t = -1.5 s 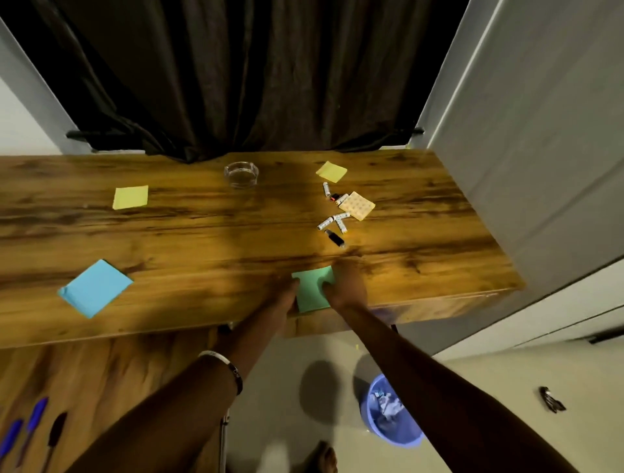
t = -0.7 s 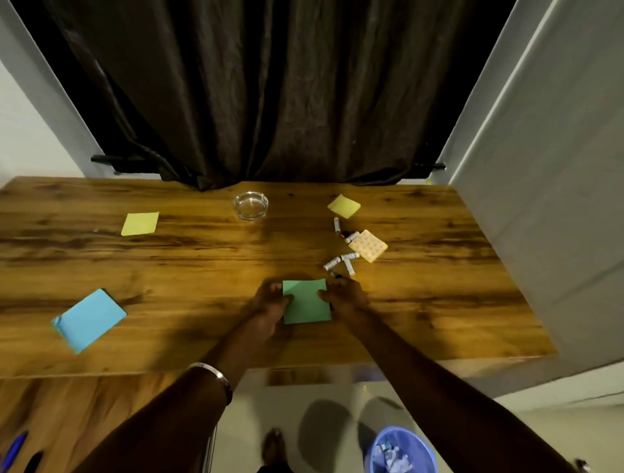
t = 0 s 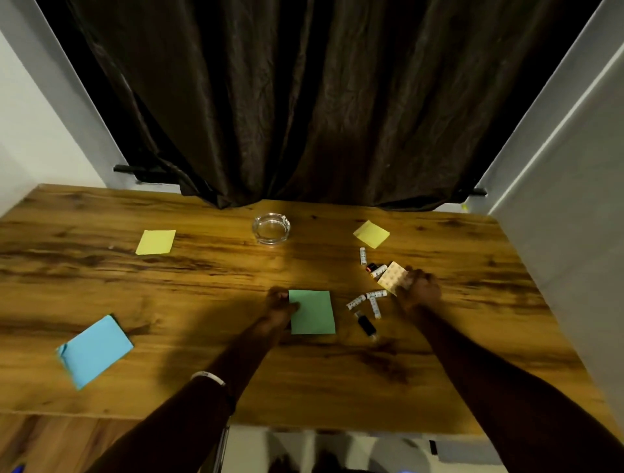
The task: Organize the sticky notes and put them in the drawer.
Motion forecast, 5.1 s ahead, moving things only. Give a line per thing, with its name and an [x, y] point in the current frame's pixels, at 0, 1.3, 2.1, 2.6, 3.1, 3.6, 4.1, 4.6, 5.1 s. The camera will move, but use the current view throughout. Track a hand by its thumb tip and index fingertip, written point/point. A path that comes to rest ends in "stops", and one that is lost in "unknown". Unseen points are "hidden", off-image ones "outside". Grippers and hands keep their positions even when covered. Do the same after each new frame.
green sticky note pad: [312, 312] [317, 292] [317, 275] [316, 268] [310, 270] [291, 289] [249, 336] [222, 392] [179, 464]
orange patterned sticky note pad: [394, 278] [325, 280] [320, 263] [319, 256] [313, 258] [293, 282] [249, 329] [222, 386] [180, 460]
yellow sticky note pad: [371, 234] [371, 234] [369, 231] [359, 228] [350, 224] [295, 274] [254, 323] [234, 379] [196, 445]
left hand: [298, 306]/[291, 299] [303, 286]/[305, 282] [312, 267]/[310, 262] [313, 260]/[310, 257] [307, 261]/[306, 257] [282, 280]/[286, 276] [238, 326]/[245, 319] [210, 385]/[217, 369] [162, 458]/[177, 437]
right hand: [396, 287]/[410, 272] [333, 267]/[338, 268] [375, 242]/[379, 239] unknown

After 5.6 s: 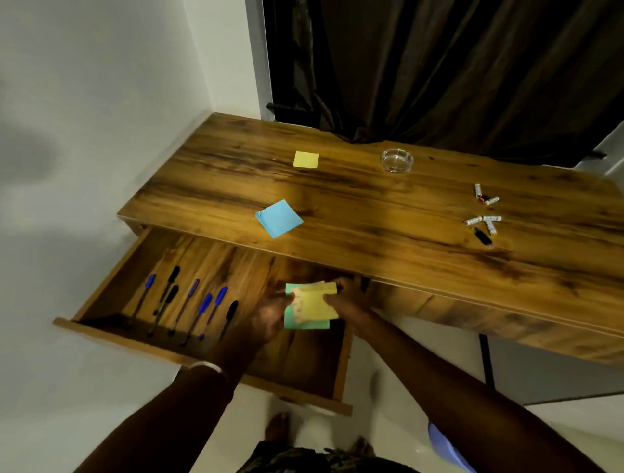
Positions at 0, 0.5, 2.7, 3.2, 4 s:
green sticky note pad: [306, 308] [303, 341] [319, 364] stops
yellow sticky note pad: [318, 301] [308, 341] [314, 369] stops
left hand: [294, 294]/[297, 294] [289, 324]/[295, 328] unknown
right hand: [324, 295]/[329, 285] [316, 331]/[320, 327] [297, 302]/[303, 307] [290, 229]/[298, 218] [294, 206]/[296, 204]

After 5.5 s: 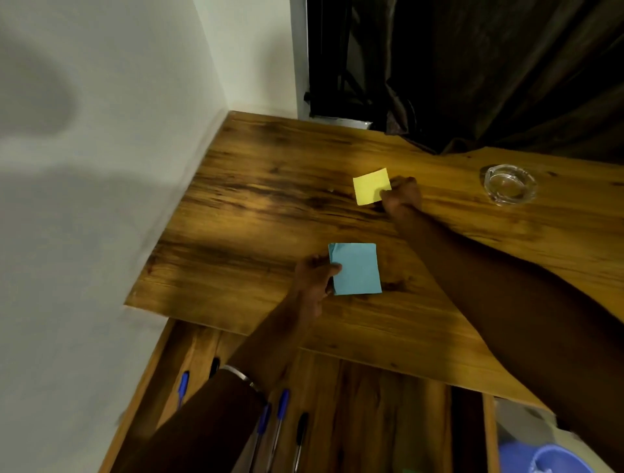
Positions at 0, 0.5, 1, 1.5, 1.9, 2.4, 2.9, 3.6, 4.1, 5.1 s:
blue sticky note pad: [355, 268] [351, 267] [380, 304] [420, 421] [415, 432] [419, 435] [431, 450] [429, 467] stops
yellow sticky note pad: [371, 186] [358, 248] [381, 304] [425, 425] [419, 438] [422, 441] [431, 446] [433, 468] stops
left hand: [342, 267]/[337, 259] [336, 266]/[338, 260] [361, 299]/[364, 292] [398, 405]/[389, 386] [400, 430]/[387, 412] [393, 432]/[389, 416] [407, 448]/[411, 437] [359, 439]/[340, 399] outside outside
right hand: [381, 191]/[392, 184] [376, 250]/[376, 247] [404, 296]/[409, 288] [450, 426]/[455, 431] [441, 442]/[444, 422] [436, 443]/[447, 418] [422, 454]/[438, 426] [379, 440]/[382, 395] outside/[329, 446] outside

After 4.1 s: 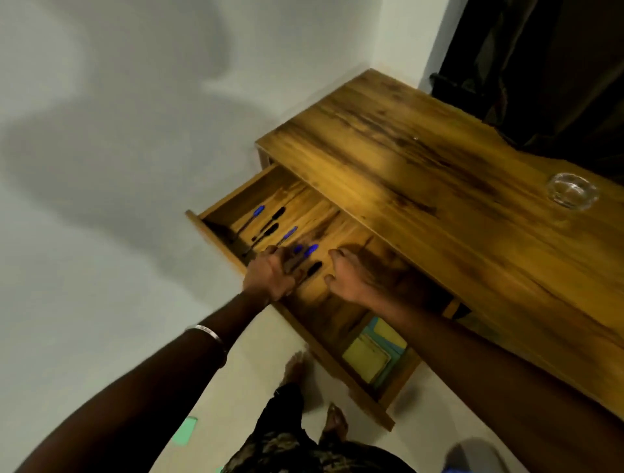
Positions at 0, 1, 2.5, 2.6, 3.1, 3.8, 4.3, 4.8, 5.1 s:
left hand: [305, 268]/[291, 255] outside outside outside outside outside outside outside outside
right hand: [326, 274]/[332, 256] [135, 408]/[126, 381] outside outside outside outside outside outside outside

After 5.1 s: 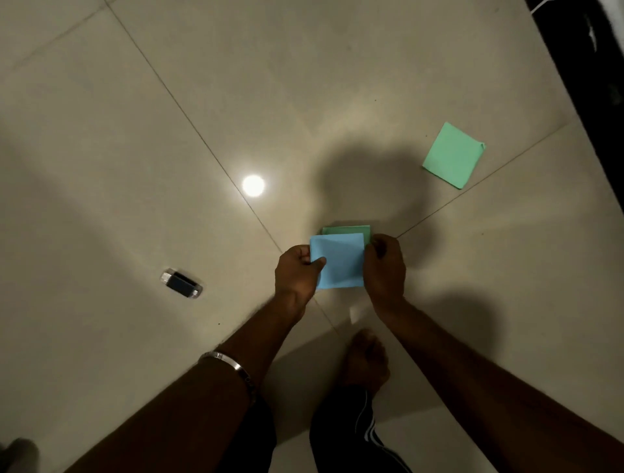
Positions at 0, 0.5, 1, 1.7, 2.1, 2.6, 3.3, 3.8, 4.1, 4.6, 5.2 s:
blue sticky note pad: [337, 260] [347, 250] [349, 248] [350, 249] [350, 248] [350, 248] [395, 233] [468, 176] [475, 154] [462, 154] [508, 147]
green sticky note pad: [453, 155] [453, 155] [453, 155] [453, 155] [453, 155] [453, 155] [453, 155] [453, 155] [453, 155] [453, 155] [499, 161]
black USB flash drive: [181, 284] [181, 284] [181, 284] [180, 281] [208, 266] [318, 244] [366, 225] [455, 143] [464, 121] [454, 124] [504, 109]
left hand: [322, 257]/[320, 252] [334, 254]/[334, 242] [314, 254]/[309, 243] [229, 341]/[236, 342] [231, 333]/[234, 333] [333, 248]/[331, 244] [375, 230]/[377, 225] [459, 159]/[465, 153] [469, 135]/[468, 135] [461, 135]/[446, 138] [502, 129]/[505, 125]
right hand: [371, 246]/[373, 239] [369, 245]/[371, 236] [372, 249]/[377, 239] [371, 252]/[380, 237] [365, 252]/[379, 244] [370, 248]/[378, 239] [418, 228]/[418, 218] [492, 179]/[488, 173] [497, 163]/[490, 152] [475, 158]/[473, 165] [523, 152]/[528, 154]

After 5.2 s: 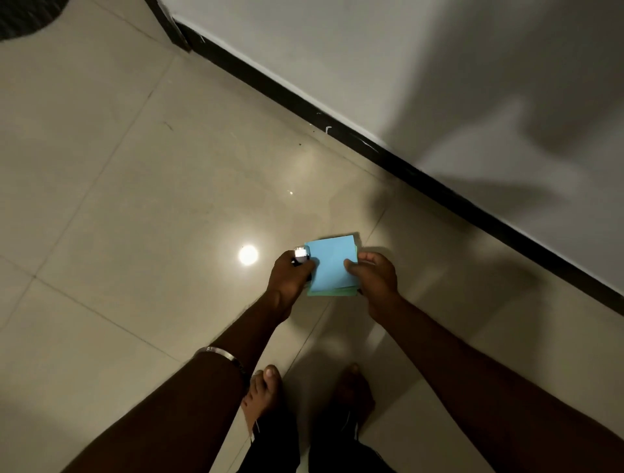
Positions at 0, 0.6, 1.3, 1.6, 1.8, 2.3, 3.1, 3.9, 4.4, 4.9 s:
blue sticky note pad: [332, 263] [370, 286] outside hidden hidden hidden hidden hidden hidden hidden
green sticky note pad: [331, 275] [363, 306] outside hidden hidden hidden hidden hidden hidden hidden
black USB flash drive: [301, 257] [313, 264] [611, 440] hidden hidden hidden hidden hidden hidden hidden
left hand: [314, 262]/[316, 257] [343, 288]/[332, 263] outside/[607, 443] unknown
right hand: [344, 262]/[353, 257] [403, 305]/[402, 283] outside unknown

